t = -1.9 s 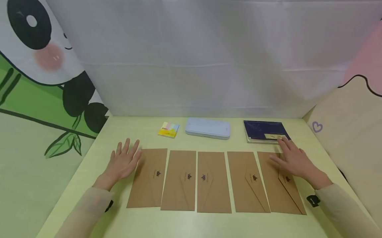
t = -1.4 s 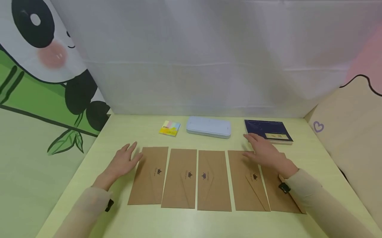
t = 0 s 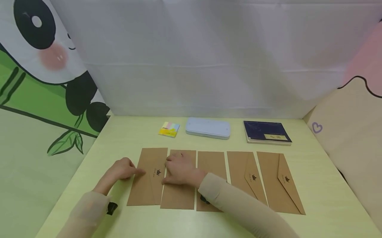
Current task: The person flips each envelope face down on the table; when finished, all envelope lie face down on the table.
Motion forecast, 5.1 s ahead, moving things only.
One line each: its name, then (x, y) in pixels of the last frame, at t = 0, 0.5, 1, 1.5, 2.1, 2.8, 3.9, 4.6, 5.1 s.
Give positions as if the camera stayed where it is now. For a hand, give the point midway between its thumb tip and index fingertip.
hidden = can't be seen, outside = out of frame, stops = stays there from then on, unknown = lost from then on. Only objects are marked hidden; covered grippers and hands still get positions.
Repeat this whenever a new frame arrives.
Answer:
brown paper envelope: (148, 176) (148, 176) (148, 176) (148, 176) (148, 175) (149, 171) (152, 168) stops
left hand: (134, 173) (135, 173) (135, 172) (134, 172) (131, 170) (134, 161) (147, 164) stops
right hand: (159, 173) (158, 178) (159, 178) (159, 178) (160, 180) (155, 176) (144, 161) stops

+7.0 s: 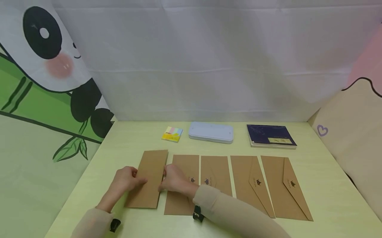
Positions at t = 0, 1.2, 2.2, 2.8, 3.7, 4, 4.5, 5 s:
left hand: (138, 177) (151, 175) (167, 183) (168, 178) (169, 179) (169, 181) (170, 178) (175, 179)
right hand: (157, 184) (165, 184) (189, 181) (188, 179) (187, 171) (187, 171) (188, 171) (192, 166)

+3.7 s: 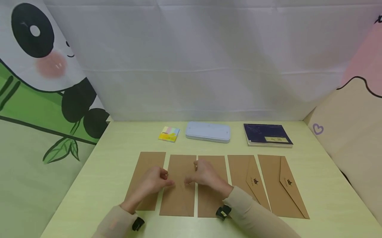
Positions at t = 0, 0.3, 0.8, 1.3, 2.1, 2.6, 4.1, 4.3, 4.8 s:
brown paper envelope: (179, 184) (179, 184) (179, 184) (180, 181) (176, 178) (176, 176) (175, 178) (176, 179) (178, 181)
left hand: (167, 180) (166, 181) (167, 179) (172, 180) (174, 169) (174, 165) (160, 167) (160, 171) (161, 181)
right hand: (184, 171) (185, 171) (185, 171) (189, 166) (176, 174) (173, 173) (178, 179) (180, 180) (182, 180)

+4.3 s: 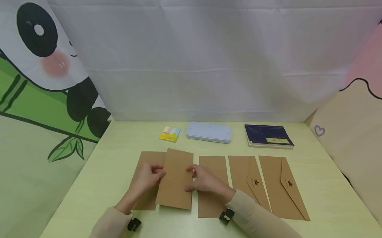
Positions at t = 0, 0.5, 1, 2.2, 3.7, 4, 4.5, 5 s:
left hand: (160, 170) (162, 180) (165, 182) (175, 185) (191, 188) stops
right hand: (180, 179) (182, 179) (183, 181) (196, 177) (218, 173) (218, 172) (218, 171) (222, 169)

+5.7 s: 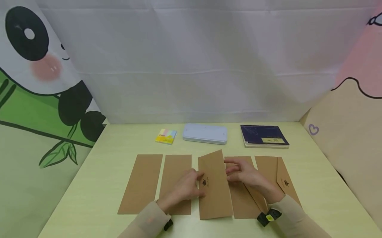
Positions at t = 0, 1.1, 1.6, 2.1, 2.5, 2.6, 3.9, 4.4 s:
brown paper envelope: (214, 185) (212, 182) (207, 180) (207, 178) (208, 177) (208, 177) (211, 182) (210, 183)
left hand: (199, 186) (205, 174) (203, 169) (200, 167) (194, 164) (193, 165) (191, 187) (193, 190)
right hand: (220, 169) (207, 180) (203, 175) (203, 174) (205, 176) (206, 177) (210, 182) (210, 184)

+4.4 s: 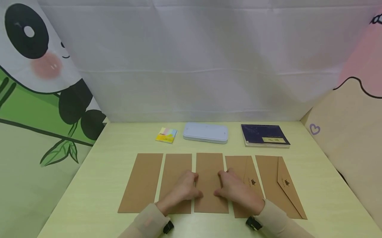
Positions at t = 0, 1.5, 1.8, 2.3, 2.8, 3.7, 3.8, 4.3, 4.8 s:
left hand: (193, 190) (219, 183) (223, 191) (220, 192) (221, 192) (223, 194) (224, 194) (230, 189) (235, 179)
right hand: (211, 183) (238, 175) (243, 177) (245, 178) (245, 176) (251, 171) (251, 170) stops

